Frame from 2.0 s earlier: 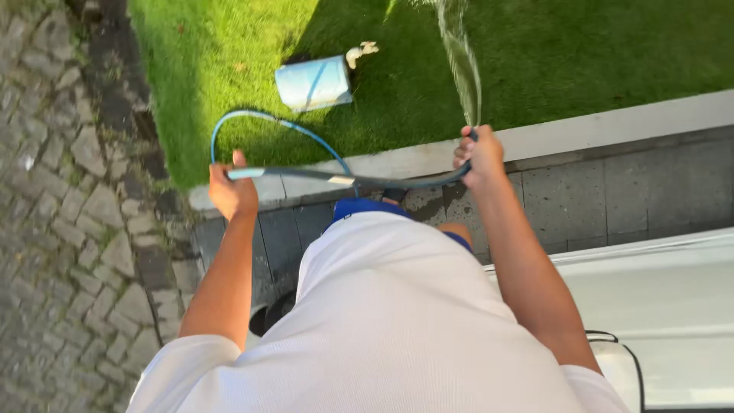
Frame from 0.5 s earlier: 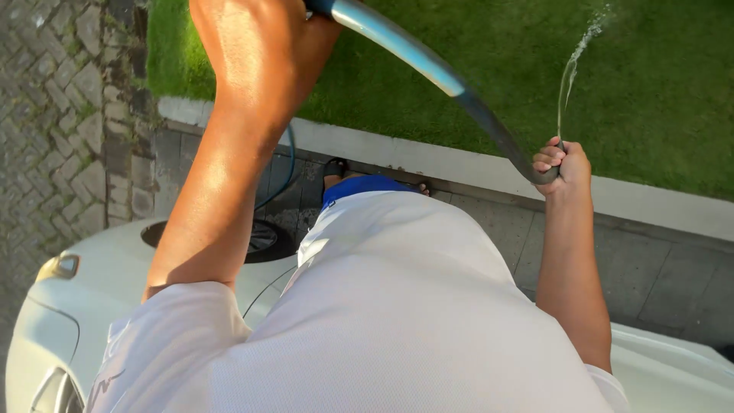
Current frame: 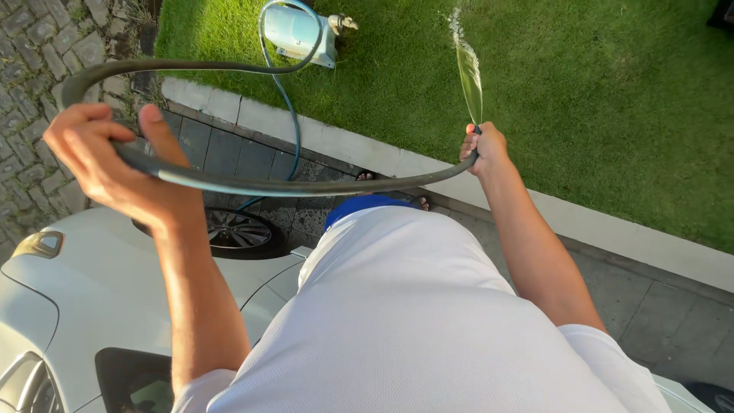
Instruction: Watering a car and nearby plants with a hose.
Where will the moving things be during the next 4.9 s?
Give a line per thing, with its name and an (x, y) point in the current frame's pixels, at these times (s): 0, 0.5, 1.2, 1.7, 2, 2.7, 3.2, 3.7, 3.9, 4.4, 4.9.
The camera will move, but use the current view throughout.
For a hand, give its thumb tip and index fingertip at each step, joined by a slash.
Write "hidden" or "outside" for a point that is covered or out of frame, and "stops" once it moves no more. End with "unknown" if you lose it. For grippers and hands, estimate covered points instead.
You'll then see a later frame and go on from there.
blue and grey garden hose: (264, 188) (261, 169) (372, 179) (454, 190) (505, 221) (514, 227) (482, 218) (477, 215) (478, 207) (492, 216) (507, 215)
left hand: (153, 110)/(135, 140) (113, 137)/(88, 170) (320, 128)/(307, 149) (498, 113)/(464, 127) (608, 150)/(564, 160) (537, 158)/(514, 167) (450, 186)/(439, 187) (440, 206)/(439, 200) (443, 199)/(440, 193) (618, 44)/(607, 69) (533, 174)/(523, 183)
right hand: (481, 123)/(474, 126) (490, 68)/(480, 72) (580, 165)/(567, 165) (629, 254)/(619, 248) (668, 293)/(657, 285) (715, 300)/(704, 293) (662, 238)/(651, 234) (617, 192)/(605, 191) (604, 179)/(590, 178) (578, 148)/(561, 151) (644, 149)/(624, 150)

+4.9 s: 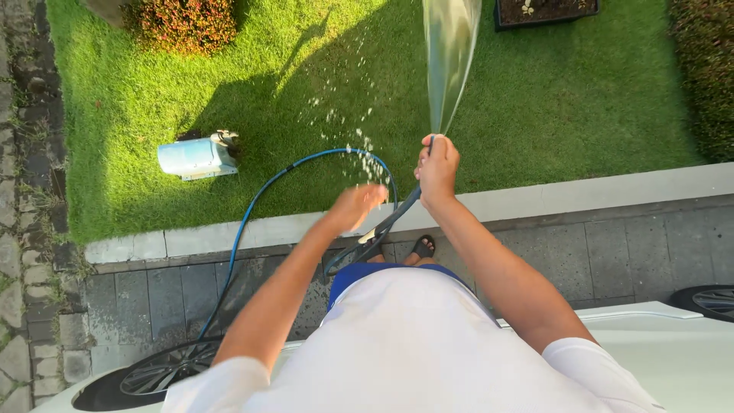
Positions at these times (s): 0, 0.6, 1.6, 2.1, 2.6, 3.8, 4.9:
blue and grey garden hose: (373, 235) (432, 220) (496, 198) (541, 184) (574, 197) (517, 208) (529, 175)
left hand: (380, 190)/(382, 199) (414, 231)/(412, 227) (476, 209)/(471, 203) (519, 196)/(512, 190) (552, 207)/(545, 200) (497, 221)/(477, 223) (504, 172)/(482, 184)
right hand: (436, 138)/(425, 145) (521, 147)/(505, 150) (630, 118)/(610, 122) (683, 98)/(661, 103) (729, 121)/(706, 125) (719, 131)/(704, 132) (705, 115)/(685, 115)

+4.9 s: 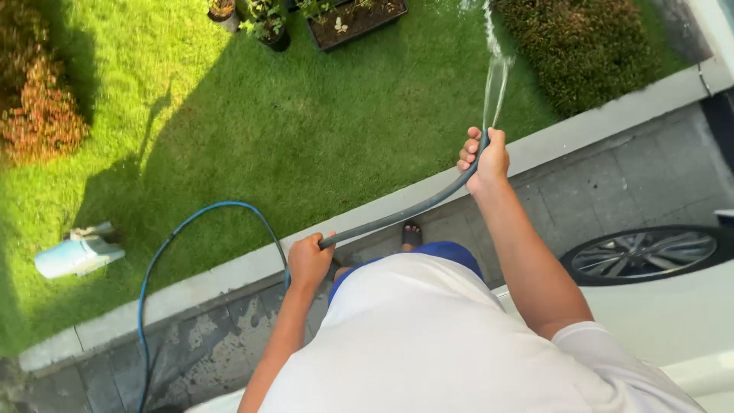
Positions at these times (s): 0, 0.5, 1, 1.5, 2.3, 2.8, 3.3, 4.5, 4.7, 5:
blue and grey garden hose: (356, 232) (368, 231) (372, 230) (373, 227) (376, 217) (378, 220) (380, 221) (385, 215) stops
left hand: (335, 235)/(322, 251) (353, 235)/(341, 252) (358, 233)/(345, 251) (360, 232)/(349, 249) (365, 228)/(356, 237) (364, 231)/(355, 240) (366, 232)/(358, 241) (368, 224)/(358, 231) stops
right hand: (489, 128)/(473, 132) (483, 105)/(475, 111) (489, 99)/(480, 105) (492, 82)/(481, 90) (500, 48)/(488, 57) (502, 61)/(491, 69) (505, 71)/(494, 79) (532, 97)/(520, 100) (535, 107)/(522, 109) (534, 128)/(524, 127)

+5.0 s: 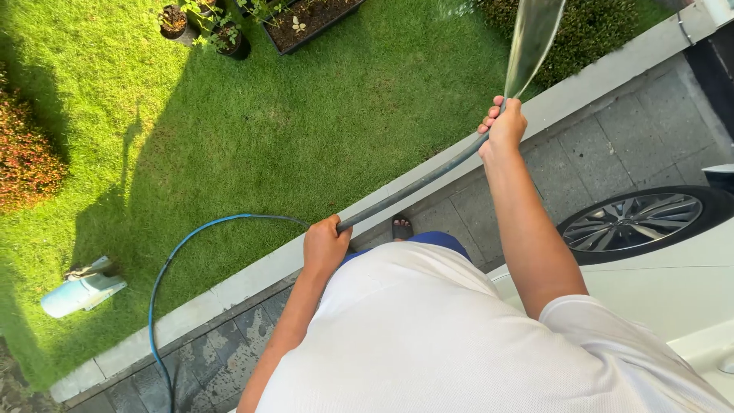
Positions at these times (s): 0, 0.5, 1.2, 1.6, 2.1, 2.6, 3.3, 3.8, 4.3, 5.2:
blue and grey garden hose: (362, 215) (362, 214) (366, 222) (370, 222) (389, 213) (394, 209) (386, 207) (385, 208) (386, 210) (386, 217)
left hand: (348, 226)/(339, 234) (347, 226)/(336, 232) (352, 231)/(340, 239) (356, 233)/(343, 240) (377, 225)/(361, 231) (383, 220)/(367, 226) (375, 218)/(359, 225) (374, 220)/(359, 225) (372, 223)/(359, 228) (372, 228)/(360, 234)
right hand: (509, 98)/(499, 100) (509, 124)/(498, 124) (515, 147)/(505, 144) (513, 155)/(503, 153) (554, 137)/(543, 133) (559, 130)/(549, 126) (541, 109)/(529, 107) (537, 102)/(525, 102) (529, 96)/(517, 97) (512, 101)/(501, 104)

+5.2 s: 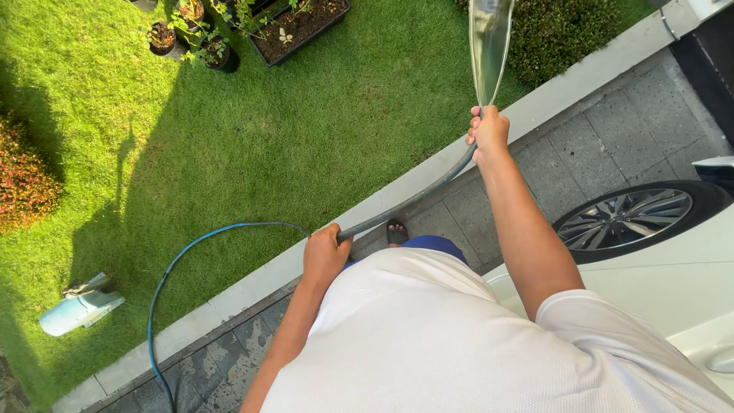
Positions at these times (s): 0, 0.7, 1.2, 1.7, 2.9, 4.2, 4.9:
blue and grey garden hose: (365, 226) (370, 229) (372, 216) (372, 206) (377, 212) (381, 220) (381, 223)
left hand: (350, 237)/(338, 244) (357, 244)/(346, 250) (361, 231)/(352, 239) (363, 220)/(354, 230) (365, 225)/(356, 234) (369, 236)/(358, 243) (368, 237)/(357, 242)
right hand: (487, 108)/(476, 111) (455, 85)/(446, 91) (453, 54)/(443, 61) (446, 26)/(435, 35) (463, 51)/(453, 59) (482, 92)/(473, 97) (488, 106)/(480, 112)

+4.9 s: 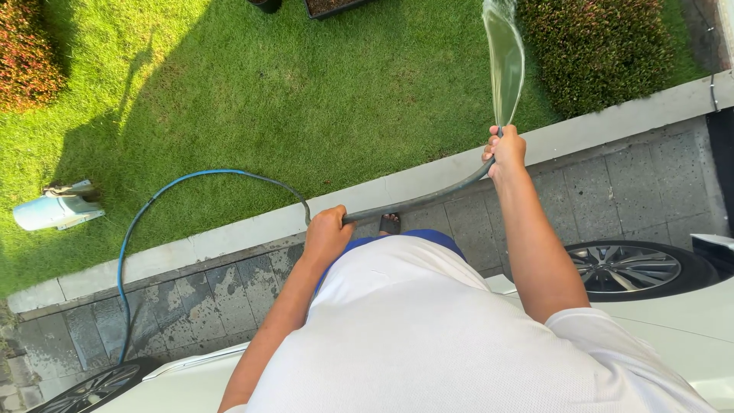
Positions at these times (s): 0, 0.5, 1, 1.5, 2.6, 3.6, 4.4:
blue and grey garden hose: (369, 212) (363, 215) (361, 215) (368, 217) (369, 229) (363, 243) (337, 250)
left hand: (353, 222)/(341, 225) (348, 219)/(336, 227) (345, 223)/(335, 226) (353, 222)/(341, 224) (356, 236)/(344, 237) (346, 253)/(337, 257) (320, 261)/(310, 269)
right hand: (504, 125)/(494, 128) (484, 128)/(474, 131) (497, 145)/(487, 146) (511, 168)/(501, 167) (491, 154)/(481, 157) (459, 135)/(451, 142) (406, 131)/(401, 140)

